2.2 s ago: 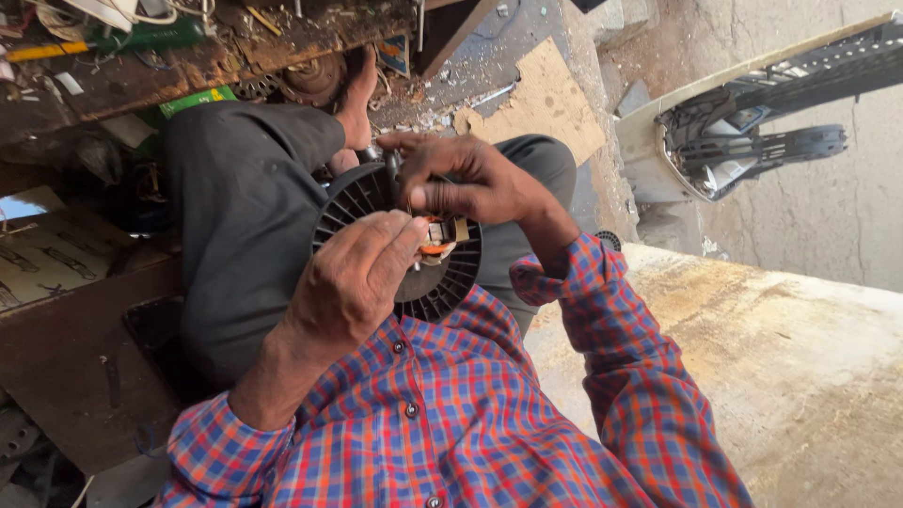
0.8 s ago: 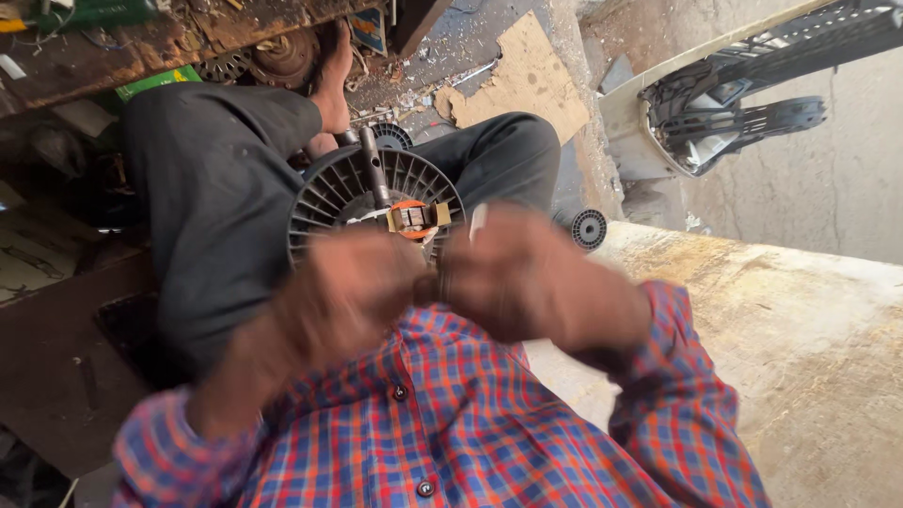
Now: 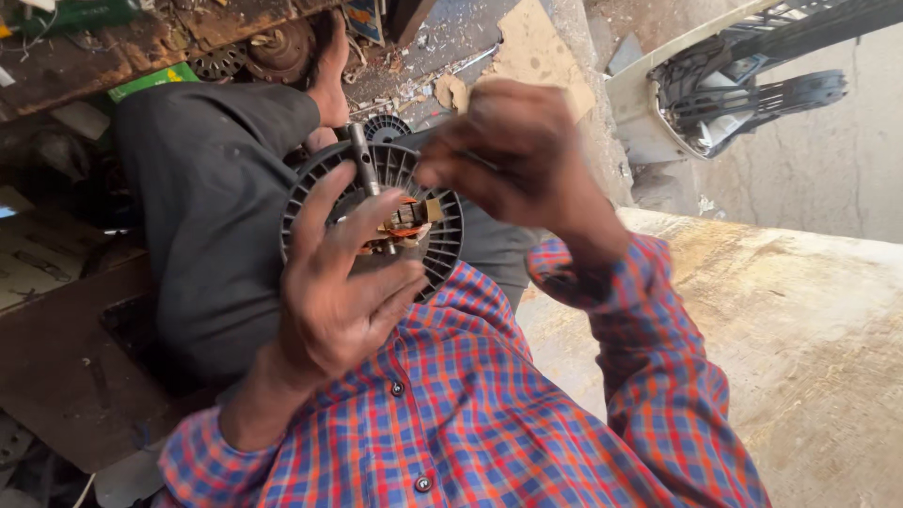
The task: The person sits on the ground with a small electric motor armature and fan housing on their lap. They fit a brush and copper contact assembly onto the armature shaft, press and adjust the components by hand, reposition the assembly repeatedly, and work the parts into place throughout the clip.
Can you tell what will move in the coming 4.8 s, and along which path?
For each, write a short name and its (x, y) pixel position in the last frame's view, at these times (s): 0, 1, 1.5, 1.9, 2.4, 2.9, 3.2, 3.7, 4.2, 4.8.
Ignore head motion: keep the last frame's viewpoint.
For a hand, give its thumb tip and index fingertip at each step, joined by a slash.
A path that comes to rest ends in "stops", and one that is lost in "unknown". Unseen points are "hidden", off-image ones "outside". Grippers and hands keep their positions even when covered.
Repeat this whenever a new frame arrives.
motor armature with shaft on black ribbed housing: (395, 220) (391, 217) (384, 220) (393, 212) (376, 218) (388, 217) (375, 220) (395, 217) (388, 217) (395, 220)
left hand: (415, 273)/(407, 259) (391, 236)/(375, 231) (399, 185)/(392, 176) (395, 237)/(379, 234) (396, 273)/(406, 264) (407, 171)/(398, 158) (412, 269)/(408, 261) (427, 170)/(402, 158) (416, 272)/(416, 257) (401, 196)/(399, 183)
right hand: (427, 176)/(442, 156) (407, 109)/(416, 102) (462, 329)/(455, 319) (421, 141)/(419, 133) (428, 234)/(417, 224) (439, 279)/(422, 266) (444, 222)/(433, 210) (459, 124)/(461, 115) (443, 202)/(433, 191) (457, 306)/(449, 293)

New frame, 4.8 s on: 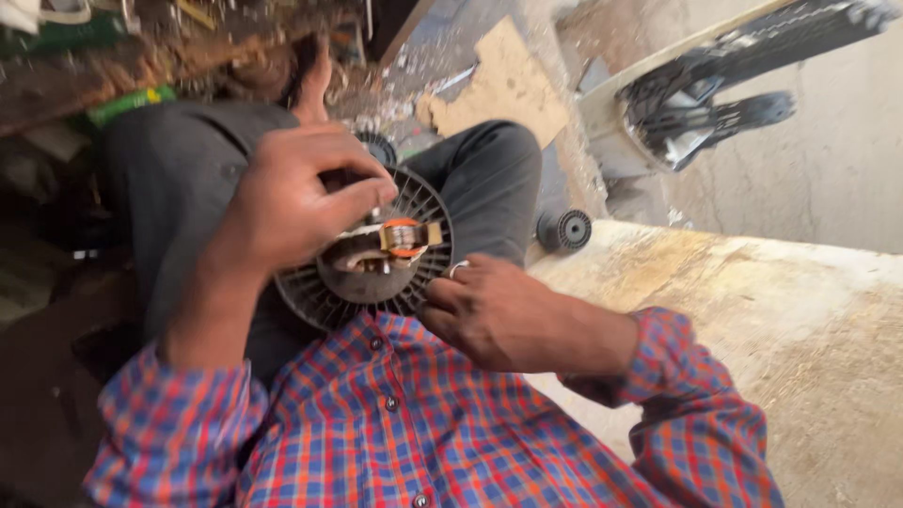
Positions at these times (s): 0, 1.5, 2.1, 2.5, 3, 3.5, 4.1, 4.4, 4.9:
motor armature with shaft on black ribbed housing: (384, 240) (373, 235) (361, 236) (367, 231) (374, 235) (355, 241) (384, 232) (384, 232) (360, 241)
left hand: (390, 217)/(388, 203) (375, 174)/(355, 177) (384, 289)/(394, 272) (401, 142)/(372, 147) (389, 170)/(370, 166) (399, 281)/(389, 267) (374, 229)/(372, 223) (377, 212)/(358, 210) (407, 290)/(407, 276)
right hand: (446, 323)/(438, 310) (414, 139)/(418, 132) (423, 254)/(413, 240) (462, 131)/(467, 124) (454, 175)/(456, 168) (409, 223)/(405, 213) (441, 316)/(437, 304) (406, 154)/(410, 143) (428, 259)/(417, 250)

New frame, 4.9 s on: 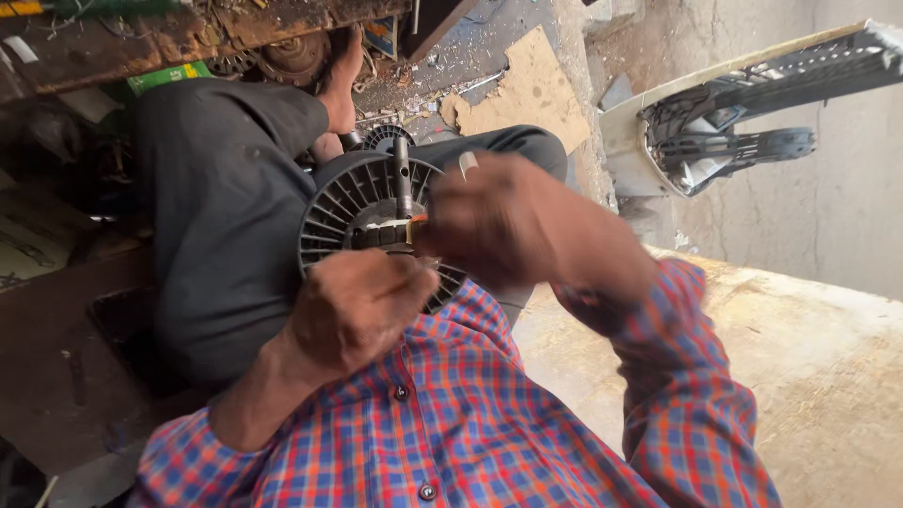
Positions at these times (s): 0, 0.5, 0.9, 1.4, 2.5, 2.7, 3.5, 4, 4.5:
motor armature with shaft on black ribbed housing: (391, 234) (409, 232) (407, 235) (417, 229) (404, 232) (407, 232) (407, 234) (397, 240) (412, 236)
left hand: (428, 287)/(430, 274) (406, 250)/(385, 204) (426, 278)/(421, 262) (402, 244)/(405, 215) (416, 178)/(407, 172) (431, 271)/(439, 254) (419, 279)/(426, 267) (431, 270)/(421, 255) (406, 257)/(393, 194)
right hand: (453, 259)/(443, 248) (441, 166)/(451, 159) (421, 221)/(431, 197) (425, 158)/(431, 155) (462, 299)/(452, 286) (465, 306)/(443, 287) (456, 311)/(448, 296) (441, 254)/(429, 243) (463, 119)/(465, 120)

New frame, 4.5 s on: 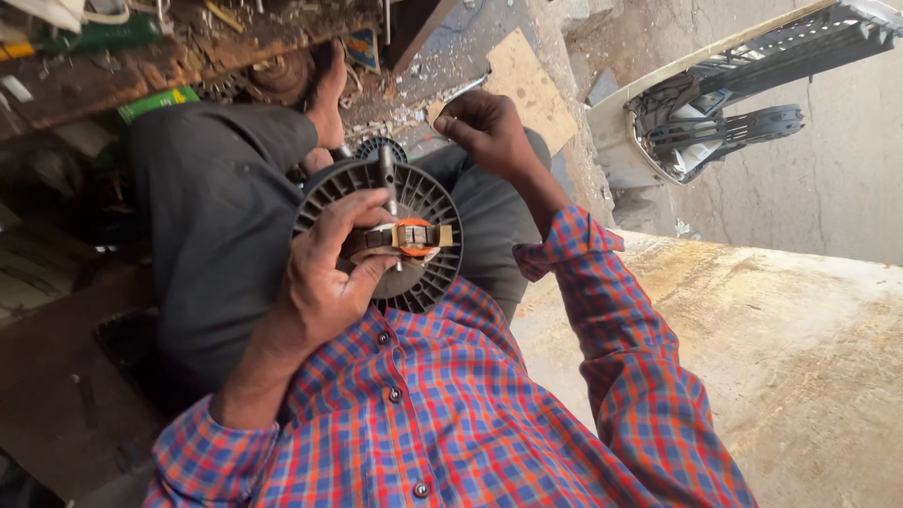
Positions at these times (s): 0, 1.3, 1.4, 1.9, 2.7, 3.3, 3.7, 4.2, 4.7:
motor armature with shaft on black ribbed housing: (397, 237) (382, 226) (382, 227) (387, 224) (384, 227) (398, 225) stops
left hand: (394, 259)/(374, 197) (402, 181)/(379, 176) (393, 172)/(374, 167) (369, 234)/(360, 236) (383, 258)/(377, 258) (389, 241)/(387, 231) (365, 226)/(353, 227) (393, 249)/(392, 235) (402, 232)/(385, 230)
right hand: (444, 121)/(446, 123) (435, 204)/(439, 194) (446, 270)/(436, 262) (392, 152)/(390, 142) (401, 170)/(395, 163) (442, 328)/(436, 319) (415, 163)/(412, 153) (441, 316)/(436, 306) (418, 149)/(416, 144)

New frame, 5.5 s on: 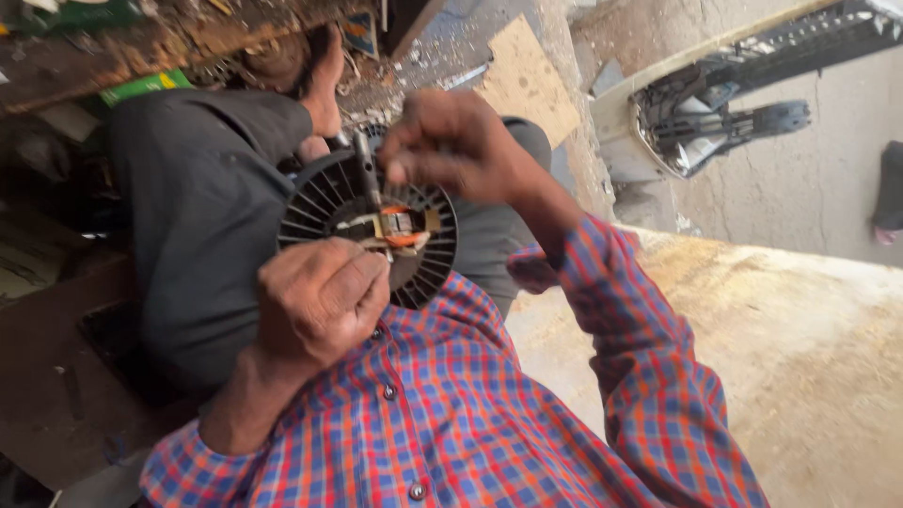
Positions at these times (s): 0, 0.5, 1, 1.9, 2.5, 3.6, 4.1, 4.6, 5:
left hand: (383, 263)/(378, 261) (405, 185)/(391, 170) (394, 269)/(390, 264) (397, 273)/(390, 265) (389, 251)/(368, 216) (395, 201)/(390, 195) (388, 223)/(374, 220) (397, 252)/(401, 234) (394, 206)/(381, 206)
right hand: (393, 180)/(392, 164) (457, 203)/(458, 189) (415, 206)/(410, 192) (424, 191)/(416, 183) (387, 162)/(392, 152) (446, 331)/(438, 317) (425, 133)/(425, 126) (458, 334)/(449, 322) (435, 152)/(430, 140)

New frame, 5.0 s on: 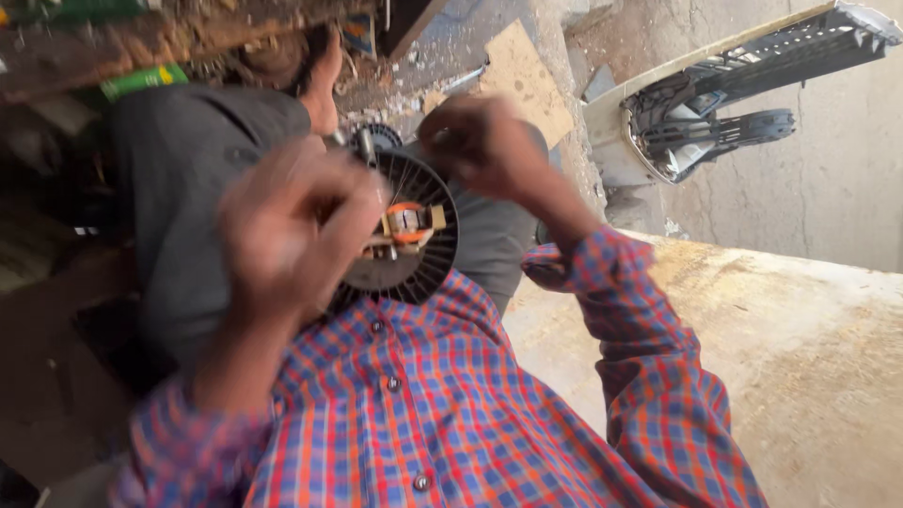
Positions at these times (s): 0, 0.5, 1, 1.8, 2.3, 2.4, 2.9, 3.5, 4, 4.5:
motor armature with shaft on black ribbed housing: (398, 222) (388, 230) (396, 232) (386, 218) (405, 217) (379, 217) (327, 216) (379, 221) (378, 212) (380, 213)
left hand: (393, 202)/(380, 202) (400, 276)/(404, 258) (380, 262)/(368, 240) (388, 181)/(372, 170) (395, 199)/(403, 186) (413, 272)/(430, 254) (444, 209)/(443, 197) (381, 170)/(386, 158) (389, 282)/(404, 256) (379, 247)/(374, 241)
right hand: (432, 151)/(427, 140) (441, 322)/(431, 310) (409, 173)/(410, 172) (404, 120)/(408, 116) (437, 326)/(434, 312) (431, 281)/(411, 266) (473, 172)/(475, 160) (426, 274)/(421, 258) (447, 344)/(420, 317) (382, 167)/(381, 161)

